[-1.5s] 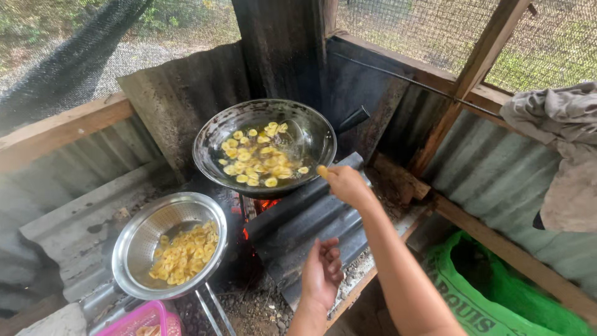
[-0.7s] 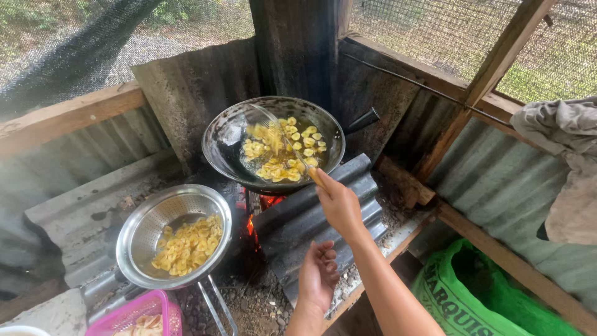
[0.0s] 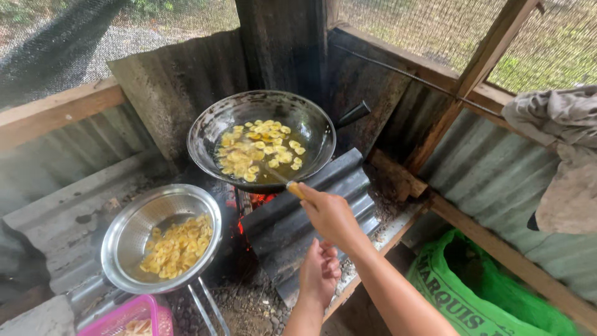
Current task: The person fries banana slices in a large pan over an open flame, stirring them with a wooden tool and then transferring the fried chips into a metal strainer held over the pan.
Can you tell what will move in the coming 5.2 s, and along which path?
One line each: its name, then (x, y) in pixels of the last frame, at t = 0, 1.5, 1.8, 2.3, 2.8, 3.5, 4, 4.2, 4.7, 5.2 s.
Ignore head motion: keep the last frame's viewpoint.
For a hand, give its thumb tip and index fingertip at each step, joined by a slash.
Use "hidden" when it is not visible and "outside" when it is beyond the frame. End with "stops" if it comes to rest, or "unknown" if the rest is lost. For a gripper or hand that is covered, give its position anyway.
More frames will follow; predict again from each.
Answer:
wire skimmer with wooden handle: (261, 166) (276, 149) (282, 148) (290, 144) (309, 125) (276, 137) (279, 151) (277, 155) (272, 164) (265, 136)
left hand: (315, 241)/(330, 244) (306, 251)/(320, 253) (321, 251)/(335, 254) (322, 252)/(336, 255) (325, 256)/(338, 259) (325, 258)/(338, 261) (331, 259)/(343, 263) (331, 259)/(344, 263) (333, 264)/(344, 268) (323, 264)/(336, 266)
right hand: (306, 205)/(301, 185) (324, 153)/(311, 151) (325, 165)/(312, 156) (333, 152)/(323, 143) (339, 144)/(340, 145) (323, 166)/(321, 160) (319, 180)/(315, 161) (320, 186)/(313, 169) (309, 192)/(305, 176) (296, 151)/(283, 139)

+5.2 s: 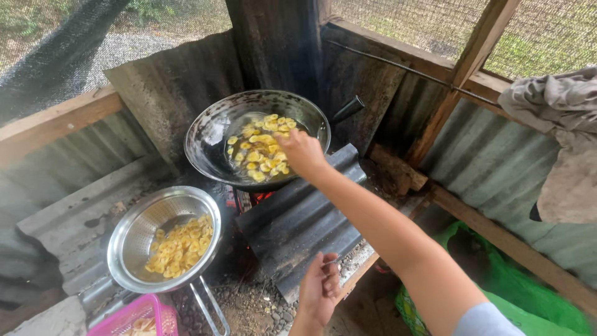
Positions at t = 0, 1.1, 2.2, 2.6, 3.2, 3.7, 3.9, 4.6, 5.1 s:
wire skimmer with wooden handle: (258, 131) (301, 154) (293, 141) (253, 125) (258, 135) (266, 132) (254, 118) (283, 161) (276, 170)
left hand: (319, 256)/(332, 259) (329, 257)/(342, 262) (328, 254)/(340, 257) (319, 256)/(332, 258) (318, 259)/(331, 262) (311, 259)/(324, 261) (308, 259)/(319, 259) (194, 300)/(184, 297) (203, 287)/(220, 282)
right hand: (289, 145)/(277, 133) (346, 159)/(332, 154) (322, 153)/(327, 150) (294, 154)/(287, 139) (287, 157)/(278, 146) (304, 142)/(295, 138) (297, 131)/(282, 122) (332, 167)/(325, 158) (325, 194)/(318, 178)

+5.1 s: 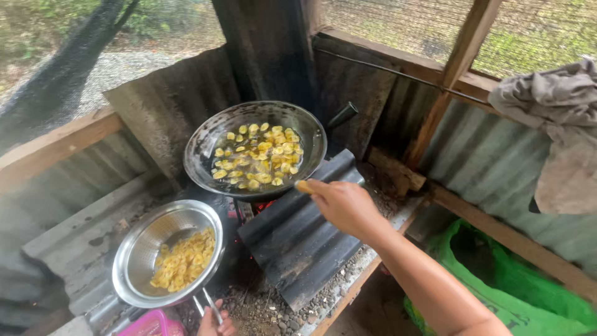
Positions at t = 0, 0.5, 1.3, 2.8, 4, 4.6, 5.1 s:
wire skimmer with wooden handle: (266, 177) (258, 177) (290, 146) (268, 161) (250, 135) (263, 138) (285, 138)
metal strainer with long handle: (169, 253) (163, 243) (127, 242) (124, 246) (148, 197) (183, 155) (192, 150)
left hand: (205, 299)/(221, 293) (208, 306)/(213, 301) (177, 321)/(184, 307) (186, 321)/(193, 310) (195, 308)/(205, 299) (205, 261)/(214, 253) (209, 250)/(218, 246)
right hand: (315, 197)/(308, 182) (308, 200)/(299, 184) (320, 186)/(322, 170) (307, 186)/(290, 167) (296, 146)/(283, 138) (286, 151)/(277, 148) (316, 145)/(306, 143)

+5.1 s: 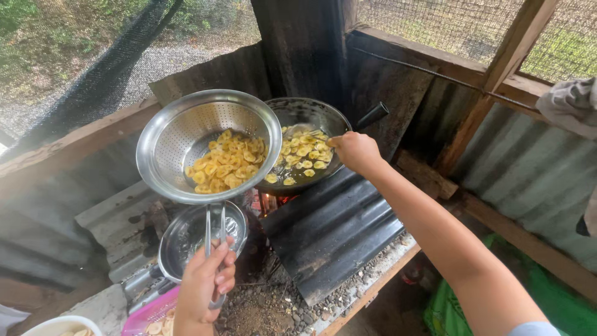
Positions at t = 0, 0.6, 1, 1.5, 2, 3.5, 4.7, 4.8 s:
wire skimmer with wooden handle: (306, 136) (317, 165) (300, 170) (272, 173) (269, 173) (320, 157) (337, 95) (333, 126)
metal strainer with long handle: (209, 147) (223, 104) (234, 106) (229, 110) (230, 112) (231, 124) (248, 129) (245, 128)
left hand: (222, 245)/(231, 241) (227, 193)/(232, 194) (233, 191)/(240, 192) (229, 190)/(234, 193) (226, 193)/(232, 194) (231, 200)/(236, 201) (250, 206)/(253, 210) (247, 208)/(250, 212)
right hand: (338, 145)/(328, 143) (348, 166)/(358, 171) (332, 173)/(331, 170) (300, 186)/(307, 186) (297, 186)/(298, 184) (365, 198)/(366, 183) (365, 144)/(361, 125) (359, 160)/(350, 141)

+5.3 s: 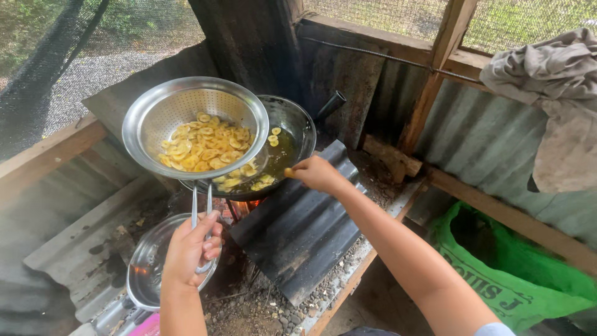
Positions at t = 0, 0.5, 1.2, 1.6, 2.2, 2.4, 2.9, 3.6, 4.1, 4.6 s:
wire skimmer with wooden handle: (257, 167) (259, 162) (290, 136) (276, 94) (238, 117) (247, 120) (298, 84) (247, 177) (261, 157) (295, 125)
metal strainer with long handle: (196, 128) (193, 126) (180, 134) (189, 137) (243, 132) (240, 129) (203, 133) (196, 126) (187, 126) (182, 131)
left hand: (213, 215)/(213, 221) (210, 212)/(213, 215) (198, 212)/(201, 223) (205, 217)/(207, 223) (247, 207)/(251, 209) (244, 204)/(249, 205) (220, 210)/(223, 212) (211, 208)/(220, 209) (203, 208)/(213, 208) (205, 209)/(209, 212)
right hand: (287, 172)/(291, 172) (301, 175)/(295, 169) (342, 158)/(334, 148) (326, 113)/(323, 111) (303, 170)/(283, 139) (311, 171)/(290, 143) (334, 126)/(331, 107) (286, 179)/(287, 181) (314, 170)/(308, 164) (351, 144)/(345, 137)

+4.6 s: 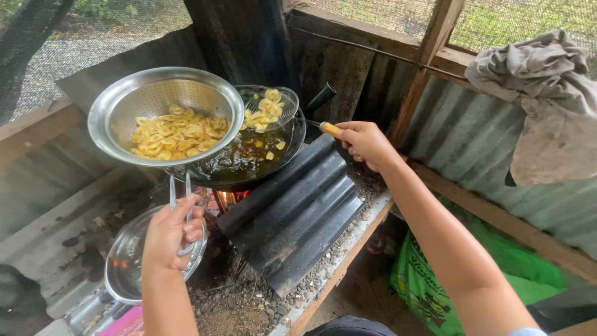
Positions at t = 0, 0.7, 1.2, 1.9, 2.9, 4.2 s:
wire skimmer with wooden handle: (285, 114) (230, 120) (288, 86) (236, 164) (284, 81) (256, 144)
metal strainer with long handle: (167, 117) (194, 126) (196, 121) (182, 115) (167, 126) (177, 122)
left hand: (191, 198)/(196, 202) (210, 197)/(213, 201) (210, 198)/(217, 201) (198, 197)/(207, 198) (189, 204)/(193, 212) (193, 205)/(201, 207)
right hand: (340, 134)/(334, 127) (300, 154)/(283, 131) (322, 126)/(315, 107) (285, 167)/(280, 167) (339, 99)/(331, 93) (295, 156)/(290, 150)

